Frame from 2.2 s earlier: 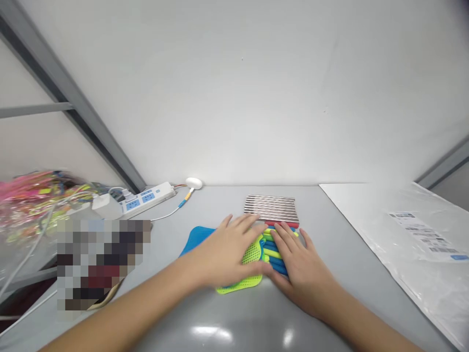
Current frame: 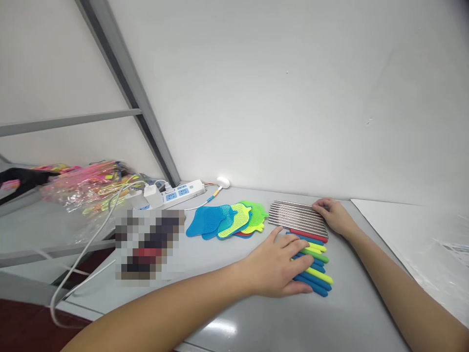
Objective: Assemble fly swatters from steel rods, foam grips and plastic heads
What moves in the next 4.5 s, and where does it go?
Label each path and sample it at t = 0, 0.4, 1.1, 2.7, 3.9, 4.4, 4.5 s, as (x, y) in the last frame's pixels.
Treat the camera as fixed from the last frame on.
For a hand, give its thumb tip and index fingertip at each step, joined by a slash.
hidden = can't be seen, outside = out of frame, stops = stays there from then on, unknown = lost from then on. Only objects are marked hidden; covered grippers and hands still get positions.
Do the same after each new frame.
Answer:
telescopic steel rod: (299, 204) (322, 190) (351, 192) (352, 227) (328, 226) (329, 230) (327, 231)
blue foam grip: (311, 286) (311, 286) (311, 286) (272, 238) (275, 240) stops
left hand: (315, 295)/(312, 263) (259, 215)/(260, 205) (224, 216)/(218, 204) (285, 237)/(285, 238) (283, 243)/(280, 248) (282, 247)/(278, 248) (281, 246)/(278, 248)
right hand: (314, 205)/(314, 209) (335, 195)/(331, 199) (347, 197)/(352, 201) (316, 206)/(327, 217) (293, 232)/(279, 221) (289, 235)/(276, 225) (288, 236)/(275, 224)

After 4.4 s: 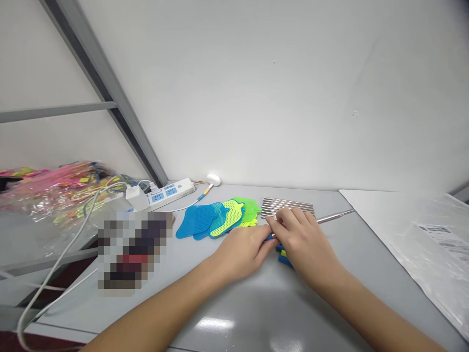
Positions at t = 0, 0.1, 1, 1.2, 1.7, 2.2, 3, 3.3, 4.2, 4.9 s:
blue plastic swatter head: (194, 221) (194, 221) (194, 221) (194, 221) (194, 221) (194, 221) (194, 221) (194, 221) (190, 228) (194, 274)
telescopic steel rod: (320, 221) (318, 222) (305, 197) (314, 218) (304, 239) (304, 232) (306, 253) (311, 219) (238, 268) (250, 265)
blue foam grip: (269, 238) (269, 237) (246, 235) (258, 240) (271, 247) (254, 236) (256, 246) (289, 261) hidden (283, 268)
left hand: (275, 241)/(272, 243) (274, 241)/(272, 242) (266, 228)/(260, 238) (273, 241)/(268, 245) (284, 250)/(279, 230) (213, 189)/(254, 206) (215, 196)/(257, 213) (211, 196)/(221, 195) (210, 228)/(209, 207) (231, 253)/(230, 249)
right hand: (281, 228)/(268, 219) (281, 229)/(268, 219) (305, 217)/(326, 182) (336, 187)/(328, 175) (300, 213)/(282, 223) (313, 207)/(292, 227) (273, 236)/(271, 245) (298, 227)/(291, 249) (235, 279)/(240, 297) (263, 276)/(272, 284)

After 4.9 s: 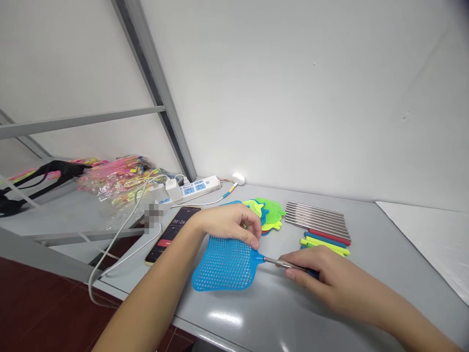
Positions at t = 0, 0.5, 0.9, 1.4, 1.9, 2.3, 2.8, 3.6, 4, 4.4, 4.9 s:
blue plastic swatter head: (226, 262) (225, 259) (226, 261) (237, 238) (262, 185) (243, 172) (245, 170) (284, 199) (272, 190) (253, 174) (213, 155)
telescopic steel rod: (279, 263) (281, 260) (280, 262) (283, 244) (291, 224) (264, 214) (266, 214) (290, 257) (284, 239) (271, 227) (246, 221)
blue foam grip: (311, 273) (315, 271) (312, 263) (309, 255) (306, 249) (282, 240) (281, 240) (298, 314) (303, 302) (305, 309) (304, 317)
left hand: (261, 248)/(259, 245) (261, 247)/(258, 243) (264, 251)/(259, 243) (254, 188)/(256, 193) (268, 194)/(282, 198) (244, 178)/(254, 182) (252, 179)/(261, 184) (292, 214)/(306, 244) (281, 205)/(288, 228) (264, 187)/(265, 204) (220, 162)/(224, 177)
right hand: (294, 276)/(302, 286) (295, 271)/(295, 278) (291, 271)/(286, 275) (293, 251)/(284, 242) (297, 237)/(287, 218) (280, 247)/(278, 260) (283, 240)/(280, 262) (288, 233)/(280, 254) (284, 236)/(283, 261) (279, 242)/(281, 268) (268, 256)/(276, 285)

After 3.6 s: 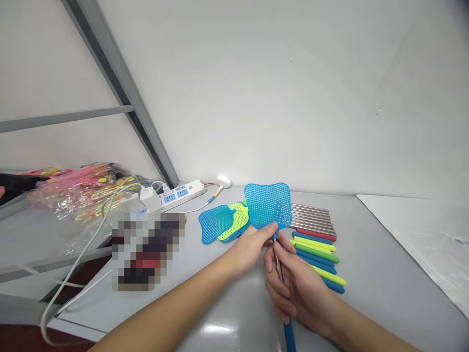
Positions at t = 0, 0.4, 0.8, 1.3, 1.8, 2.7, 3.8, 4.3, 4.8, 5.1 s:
blue plastic swatter head: (268, 205) (255, 196) (232, 180) (185, 163) (221, 170) (165, 165) (135, 138) (120, 139) (98, 145) (94, 143)
telescopic steel rod: (278, 266) (271, 247) (257, 235) (230, 231) (256, 237) (246, 231) (248, 225) (259, 229) (241, 214) (235, 208)
blue foam grip: (289, 330) (293, 316) (296, 325) (295, 334) (307, 336) (348, 329) hidden hidden outside (440, 304)
left hand: (278, 219)/(293, 249) (267, 210)/(275, 234) (248, 192)/(250, 211) (199, 168)/(204, 184) (244, 198)/(251, 217) (195, 181)/(210, 193) (222, 191)/(238, 214) (214, 185)/(226, 207) (180, 173)/(193, 188) (197, 178)/(211, 195)
right hand: (275, 240)/(268, 263) (271, 243)/(272, 271) (266, 250)/(269, 279) (256, 266)/(265, 298) (267, 253)/(272, 288) (274, 259)/(284, 288) (328, 310)/(338, 328) (398, 340)/outside (445, 327)/(457, 335) (406, 297)/(399, 286)

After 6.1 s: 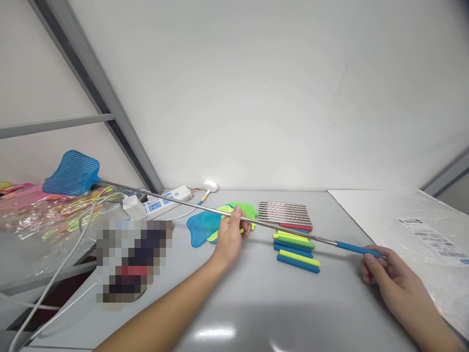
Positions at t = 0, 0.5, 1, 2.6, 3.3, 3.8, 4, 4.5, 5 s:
blue plastic swatter head: (73, 173) (59, 153) (59, 163) (160, 198) (157, 196) (180, 198) (182, 198) (208, 201) (214, 200)
telescopic steel rod: (218, 212) (210, 209) (206, 218) (276, 225) (266, 225) (258, 232) (252, 234) (250, 239) (253, 241)
blue foam grip: (360, 250) (346, 266) (332, 273) (385, 253) (372, 253) (326, 266) (309, 268) (269, 267) (273, 270)
left hand: (241, 206)/(245, 228) (253, 215)/(255, 242) (276, 239)/(275, 267) (170, 192)/(192, 192) (170, 192)/(190, 185) (196, 196)/(215, 189) (204, 200)/(223, 191) (225, 209)/(247, 199) (230, 208)/(251, 198)
right hand: (366, 255)/(363, 251) (350, 271)/(343, 269) (338, 278)/(333, 285) (401, 253)/(408, 273) unknown

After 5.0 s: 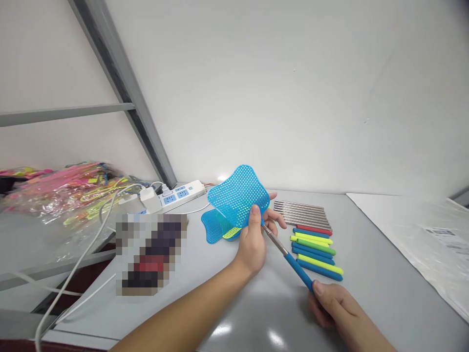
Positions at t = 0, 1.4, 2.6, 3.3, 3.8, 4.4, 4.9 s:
blue plastic swatter head: (239, 196) (335, 203) stops
telescopic steel rod: (275, 241) (346, 227) (349, 231) stops
blue foam grip: (301, 274) (358, 247) (368, 261) stops
telescopic steel rod: hidden (304, 202) (298, 192) (324, 210) (331, 215) (328, 219) (327, 221)
blue foam grip: (320, 270) (321, 270) (288, 249) (286, 243) (285, 249) (289, 252) (280, 241)
left hand: (255, 205)/(274, 196) (310, 276)/(301, 273) (302, 236)/(291, 237) (304, 242)/(290, 252) (305, 248)/(292, 259) (305, 254)/(290, 256) (300, 246)/(282, 249)
right hand: (309, 281)/(323, 326) (365, 257)/(368, 260) (302, 194)/(300, 196) (324, 203)/(324, 203) (334, 211)/(330, 210) (325, 212)/(324, 217) (314, 224)/(308, 229)

